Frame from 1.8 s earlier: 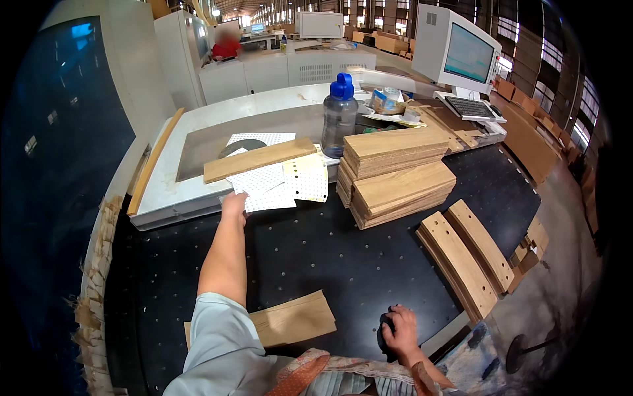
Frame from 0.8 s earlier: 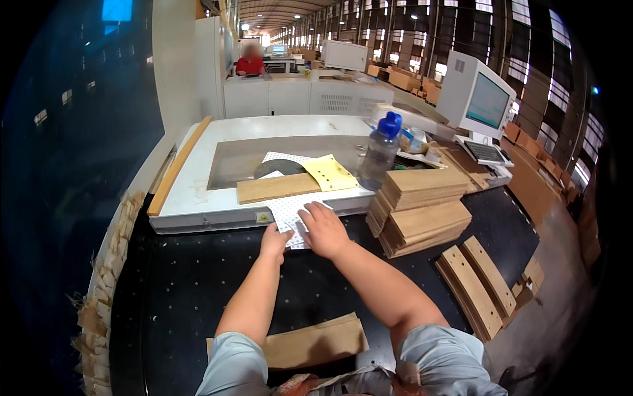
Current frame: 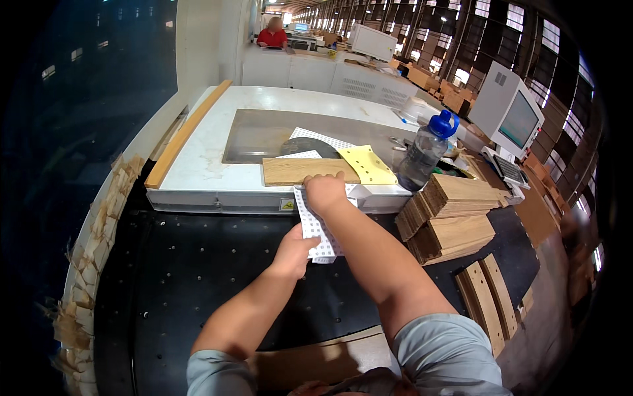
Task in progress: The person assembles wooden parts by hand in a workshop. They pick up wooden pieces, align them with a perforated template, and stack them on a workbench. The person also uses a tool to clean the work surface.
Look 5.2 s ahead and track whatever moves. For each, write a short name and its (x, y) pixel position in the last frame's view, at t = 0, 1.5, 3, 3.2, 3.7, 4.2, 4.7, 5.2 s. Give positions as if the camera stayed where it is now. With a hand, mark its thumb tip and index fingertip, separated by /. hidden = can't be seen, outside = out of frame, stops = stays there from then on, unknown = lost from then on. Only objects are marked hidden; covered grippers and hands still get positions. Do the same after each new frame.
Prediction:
white dotted sticker sheet: (315, 226) (415, 319) (217, 166) (217, 165) (214, 145) stops
plain wooden board: (315, 171) (315, 171) (315, 171) (315, 171) (315, 171) (315, 171) (315, 171) (299, 171)
long narrow wooden strip: (185, 131) (185, 131) (187, 130) (194, 130) (201, 132) stops
left hand: (320, 240)/(322, 221) (399, 343)/(398, 318) (170, 182)/(157, 176) (182, 178)/(167, 168) (199, 195)/(187, 187) (255, 288)/(251, 255) (321, 233)/(313, 214) (352, 168)/(330, 151)
right hand: (315, 189)/(311, 187) (434, 332)/(436, 303) (235, 188)/(241, 174) (233, 189)/(241, 174) (228, 213)/(231, 198) (366, 325)/(361, 315) (392, 321)/(391, 315) (389, 337)/(388, 329)

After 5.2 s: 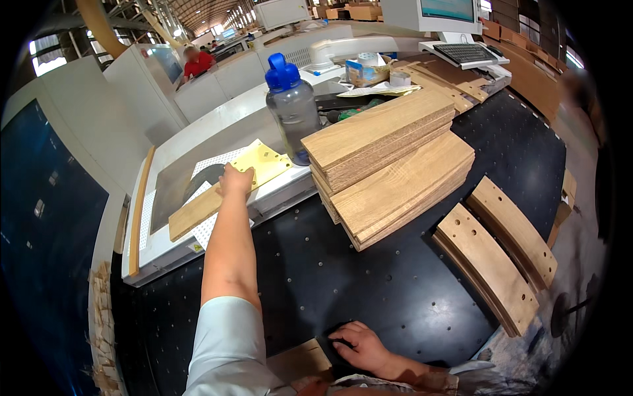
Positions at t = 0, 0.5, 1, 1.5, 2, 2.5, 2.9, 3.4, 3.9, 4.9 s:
white dotted sticker sheet: (204, 232) (204, 232) (204, 232) (204, 232) (204, 232) (204, 232) (204, 232) (204, 232) (204, 232) (198, 244)
yellow-backed sticker sheet: (262, 162) (262, 162) (262, 162) (262, 162) (262, 162) (285, 207) (273, 197) (272, 196) (278, 197) (249, 207)
plain wooden board: (211, 201) (210, 197) (208, 200) (226, 188) (232, 184) (232, 184) (230, 184) (233, 188) (230, 187) (209, 202)
left hand: (253, 170)/(228, 165) (250, 172)/(223, 158) (240, 170)/(228, 152) (236, 196)/(237, 186) (214, 215)/(195, 197) (214, 214)/(196, 197) (212, 215)/(192, 204) (216, 218)/(197, 201) (218, 229)/(201, 202) (214, 243)/(219, 239)
right hand: (337, 345)/(333, 336) (338, 344)/(333, 336) (338, 346)/(332, 339) (338, 344)/(333, 336) (300, 231)/(314, 206) (307, 202)/(313, 192) (289, 176)/(298, 164) (283, 204)/(288, 202) (294, 206)/(301, 200) (255, 257)/(245, 244)

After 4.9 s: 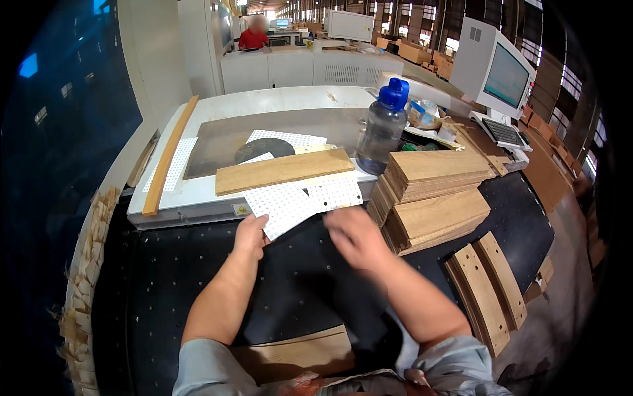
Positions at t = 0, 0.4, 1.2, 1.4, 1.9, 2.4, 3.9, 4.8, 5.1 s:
small stack of undrilled wooden boards: (289, 358) (289, 358) (289, 358) (289, 358) (269, 345) (277, 350) (265, 348) (201, 249) (201, 249)
wooden board with large and small drilled holes: hidden hidden hidden hidden (227, 275) (227, 275) (227, 275) (272, 307) (284, 305)
left hand: (266, 212)/(269, 210) (262, 213)/(266, 208) (249, 202)/(254, 208) (241, 234)/(236, 232) (285, 378)/(275, 339) (212, 260)/(191, 246) (190, 346)/(179, 334) (209, 269)/(210, 258) (219, 282)/(208, 262)
right hand: (333, 236)/(330, 222) (302, 188)/(305, 171) (316, 195)/(318, 177) (337, 258)/(336, 234) (375, 363)/(382, 346) (371, 321)/(381, 299) (345, 370)/(350, 349) (339, 308)/(335, 288) (402, 364)/(405, 358)

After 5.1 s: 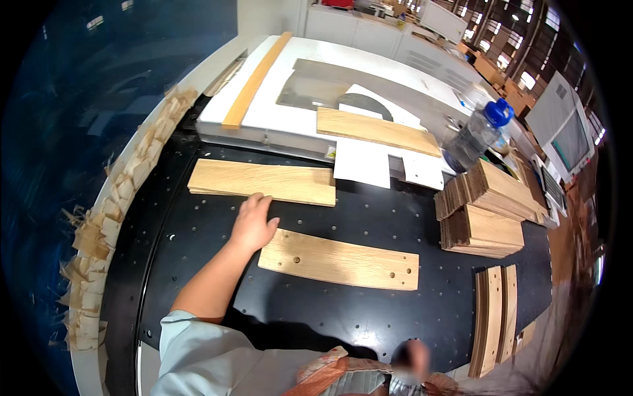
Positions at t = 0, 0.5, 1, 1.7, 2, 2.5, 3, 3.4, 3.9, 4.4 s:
small stack of undrilled wooden boards: (261, 181) (250, 157) (242, 155) (231, 154) (231, 155) (228, 156) (224, 156) (225, 155) (234, 155) (207, 153)
left hand: (276, 220)/(269, 197) (271, 188)/(252, 165) (258, 174)/(242, 159) (273, 165)/(253, 156) (273, 164)/(253, 156) (275, 161)/(258, 154) (258, 157)/(240, 154) (265, 158)/(246, 155) (254, 161)/(241, 156) (289, 193)/(281, 171)
right hand: (405, 349)/(409, 344) (410, 340)/(413, 337) (409, 343)/(412, 341) (429, 337)/(431, 334) (431, 337)/(433, 334) (432, 336)/(434, 333) (432, 342)/(434, 339) (422, 354)/(424, 352) (401, 356)/(404, 356) (392, 359)/(395, 346)

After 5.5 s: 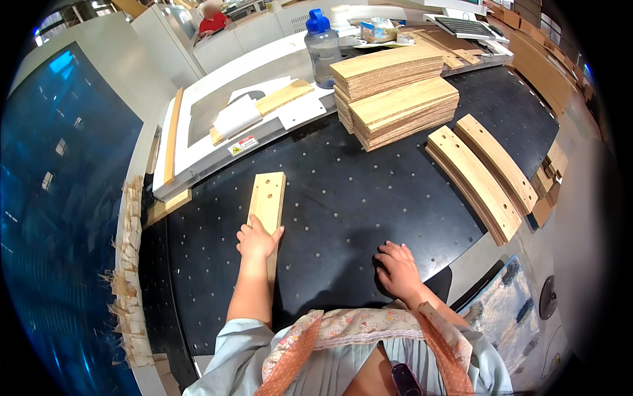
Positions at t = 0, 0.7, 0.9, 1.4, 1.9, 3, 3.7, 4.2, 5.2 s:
wooden board with large and small drilled holes: (263, 230) (296, 239) (302, 238) (301, 237) (299, 237) (303, 221) (203, 242) (199, 256) (200, 274)
wooden board with small drilled holes: hidden hidden hidden hidden hidden (313, 257) (284, 232) (306, 241) (306, 241)
left hand: (282, 230)/(251, 216) (295, 255)/(327, 246) (304, 254)/(332, 233) (302, 253)/(328, 225) (307, 252)/(328, 225) (300, 249)/(305, 212) (198, 249)/(193, 240) (197, 273)/(197, 266) (193, 288)/(185, 287)
right hand: (381, 269)/(378, 257) (382, 269)/(380, 257) (382, 269)/(379, 257) (381, 268)/(381, 258) (385, 268)/(384, 258) (341, 259)/(343, 221) (318, 267)/(320, 231) (387, 242)/(392, 220) (394, 252)/(395, 239)

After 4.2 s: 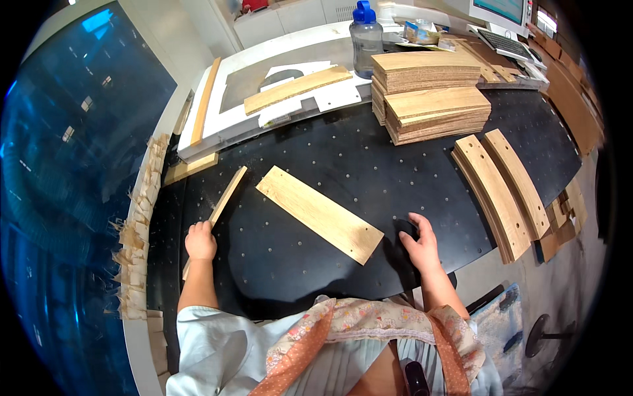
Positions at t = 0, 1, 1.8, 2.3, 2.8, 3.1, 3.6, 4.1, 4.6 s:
wooden board with large and small drilled holes: (215, 218) (212, 235) (171, 196) (161, 169) (162, 232) (169, 236) (240, 228) (271, 179) (256, 167)
left hand: (210, 234)/(211, 228) (203, 248)/(195, 246) (188, 218)/(181, 210) (145, 204)/(143, 194) (168, 220)/(167, 220) (169, 222)/(172, 221) (222, 246)/(221, 238) (263, 189)/(258, 180) (267, 190)/(269, 174)
right hand: (402, 235)/(410, 215) (407, 247)/(410, 234) (408, 248)/(410, 238) (409, 247)/(411, 239) (411, 245)/(412, 238) (411, 245)/(411, 239) (410, 246)/(410, 241) (378, 215)/(382, 197) (317, 194)/(309, 193)

